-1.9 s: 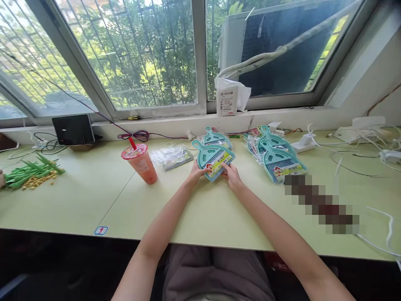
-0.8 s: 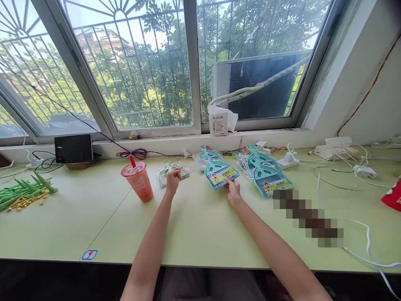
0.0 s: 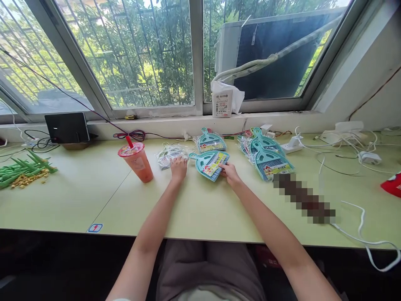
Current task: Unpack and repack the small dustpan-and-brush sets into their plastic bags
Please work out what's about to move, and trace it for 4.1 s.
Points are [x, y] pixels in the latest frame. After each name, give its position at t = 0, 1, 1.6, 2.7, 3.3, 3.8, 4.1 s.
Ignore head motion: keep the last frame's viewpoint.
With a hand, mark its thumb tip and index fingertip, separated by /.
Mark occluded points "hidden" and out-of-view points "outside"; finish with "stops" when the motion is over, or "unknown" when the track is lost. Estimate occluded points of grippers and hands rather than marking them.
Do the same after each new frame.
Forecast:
teal dustpan-and-brush set: [211, 164] [207, 164] [212, 155] [205, 159] [214, 153] stops
clear plastic bag: [172, 156] [173, 154] [181, 138] hidden [208, 145] [207, 147] [210, 150]
left hand: [187, 160]/[188, 159] [185, 160]/[190, 156] [182, 155]/[186, 151] unknown

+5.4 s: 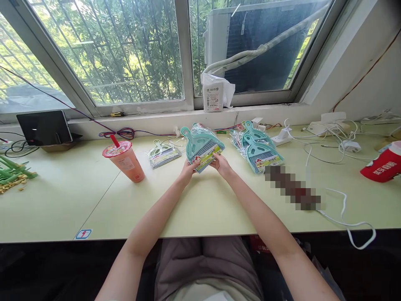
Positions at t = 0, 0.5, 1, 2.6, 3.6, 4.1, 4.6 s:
teal dustpan-and-brush set: [202, 150] [208, 147] [205, 149] [198, 156] [205, 153] [200, 149] [165, 151]
clear plastic bag: [202, 150] [208, 147] [205, 149] [198, 156] [205, 153] [200, 149] [165, 151]
left hand: [202, 161]/[200, 156] [209, 167]/[213, 163] [202, 158]/[200, 154] unknown
right hand: [212, 152]/[211, 153] [214, 152]/[216, 151] [212, 154]/[214, 152] [215, 153]/[215, 149] [219, 154]/[216, 151] [214, 154]/[212, 149] [212, 163]/[206, 161]

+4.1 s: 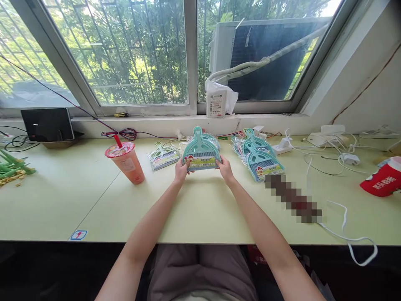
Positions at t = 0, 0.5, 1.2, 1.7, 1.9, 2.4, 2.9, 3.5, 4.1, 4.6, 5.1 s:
teal dustpan-and-brush set: [201, 154] [166, 153] [162, 152] stops
clear plastic bag: [201, 154] [166, 153] [162, 152] [162, 152] [162, 152] [162, 152] [162, 152] [162, 152] [162, 152] hidden hidden
teal dustpan: [202, 141] [202, 141] [202, 141] [202, 141] [202, 141] [205, 154] [213, 159] [196, 149] [202, 152] [202, 157] [212, 155]
small teal brush: [202, 139] [202, 139] [202, 139] [202, 139] [202, 139] [203, 153] [212, 157] [194, 148] [201, 151] [201, 155] [211, 153]
yellow printed label card: [203, 147] [203, 147] [203, 147] [203, 147] [203, 147] [210, 158] [219, 166] [207, 158] [213, 159] [218, 163] [223, 161]
clear plastic bag: [202, 141] [202, 141] [202, 141] [202, 141] [202, 141] [205, 154] [214, 159] [195, 147] [200, 147] [172, 143] [166, 151]
left hand: [192, 159]/[189, 160] [158, 160]/[157, 161] [156, 158]/[148, 153] [174, 155]/[179, 149] [175, 156]/[181, 153] [190, 160]/[187, 157] [206, 163]/[205, 161] [193, 158]/[192, 155] [196, 159]/[196, 157] [162, 153]/[167, 149] [163, 156]/[167, 159]
right hand: [215, 160]/[213, 154] [212, 168]/[206, 166] [214, 165]/[210, 158] [215, 145]/[216, 144] [216, 148]/[217, 147] [227, 149]/[221, 149] [238, 158]/[239, 158] [206, 163]/[204, 158] [214, 158]/[217, 154] [214, 163]/[215, 156] [221, 164]/[223, 157]

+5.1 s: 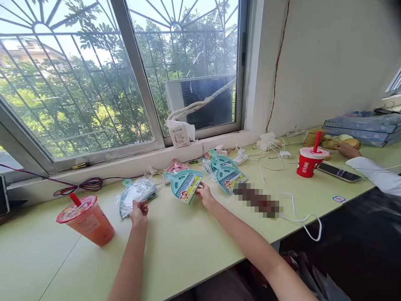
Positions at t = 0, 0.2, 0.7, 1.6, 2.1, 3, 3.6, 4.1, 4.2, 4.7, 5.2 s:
teal dustpan: [185, 184] [183, 185] [176, 190] [180, 190] [178, 197] [171, 209] [175, 207] [177, 203] [180, 207] [191, 212] [188, 212]
small teal brush: [184, 182] [182, 184] [176, 189] [183, 188] [184, 197] [203, 204] [202, 201] [185, 199] [184, 202] [189, 209] [187, 209]
yellow printed label card: [191, 189] [190, 190] [183, 196] [198, 197] [210, 198] [210, 198] hidden hidden hidden hidden hidden
left hand: [137, 200]/[142, 201] [147, 195]/[156, 197] [170, 193]/[171, 194] [180, 200]/[178, 194] [170, 194]/[169, 189] [157, 199]/[158, 198] [164, 201]/[167, 197] [165, 197]/[167, 196] [172, 196]/[172, 195] [181, 200]/[183, 201] [180, 200]/[181, 199]
right hand: [195, 190]/[196, 183] [194, 191]/[195, 184] [190, 190]/[187, 189] [183, 193]/[182, 188] [183, 192]/[184, 189] [201, 189]/[201, 192] [202, 190]/[202, 190] [191, 189]/[190, 187] [189, 191]/[189, 189] [188, 195]/[188, 195] [186, 198]/[187, 195]

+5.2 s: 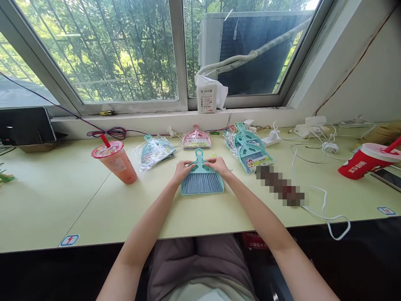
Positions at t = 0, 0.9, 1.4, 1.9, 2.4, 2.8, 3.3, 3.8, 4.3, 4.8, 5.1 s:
teal dustpan: [202, 177] [187, 155] [197, 156] [197, 155] [201, 157] [196, 155] [204, 155] [203, 157] [201, 154] [200, 150] [204, 147]
small teal brush: [201, 175] [187, 154] [196, 154] [195, 154] [199, 155] [195, 153] [203, 154] [201, 154] [200, 152] [199, 148] [203, 144]
yellow printed label card: hidden [217, 168] [208, 162] [203, 160] [208, 161] [216, 157] [215, 153] [206, 157] [203, 157] [204, 152] [209, 151]
clear plastic bag: [155, 154] [155, 154] [155, 154] [155, 154] [153, 152] [161, 147] [163, 149] [164, 147] [182, 147] [192, 142] [198, 141]
left hand: [197, 165]/[197, 164] [185, 159]/[179, 155] [197, 163]/[190, 157] [198, 165]/[188, 156] [166, 154]/[157, 148] [167, 156]/[170, 154] [168, 155]/[169, 151] [172, 155]/[174, 150] [191, 160]/[186, 150] [196, 159]/[195, 154] [198, 158]/[195, 153]
right hand: [202, 165]/[203, 162] [216, 166]/[217, 163] [206, 160]/[208, 164] [205, 160]/[208, 157] [206, 160]/[209, 159] [204, 159]/[207, 158] [210, 159]/[211, 156] [208, 161]/[209, 159] [205, 160]/[207, 158] [205, 158]/[207, 156] [208, 156]/[210, 154]

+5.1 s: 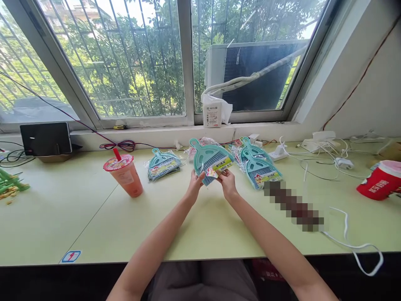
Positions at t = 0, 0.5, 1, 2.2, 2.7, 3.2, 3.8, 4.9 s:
clear plastic bag: [206, 156] [207, 160] [214, 162] [213, 162] [211, 161] [208, 162] [208, 160] [208, 164]
left hand: [206, 172]/[203, 166] [209, 178]/[197, 166] [216, 182]/[200, 167] [221, 186]/[214, 177] [214, 179]/[208, 173] [210, 178]/[205, 174] [211, 178]/[204, 171] [209, 177]/[205, 170]

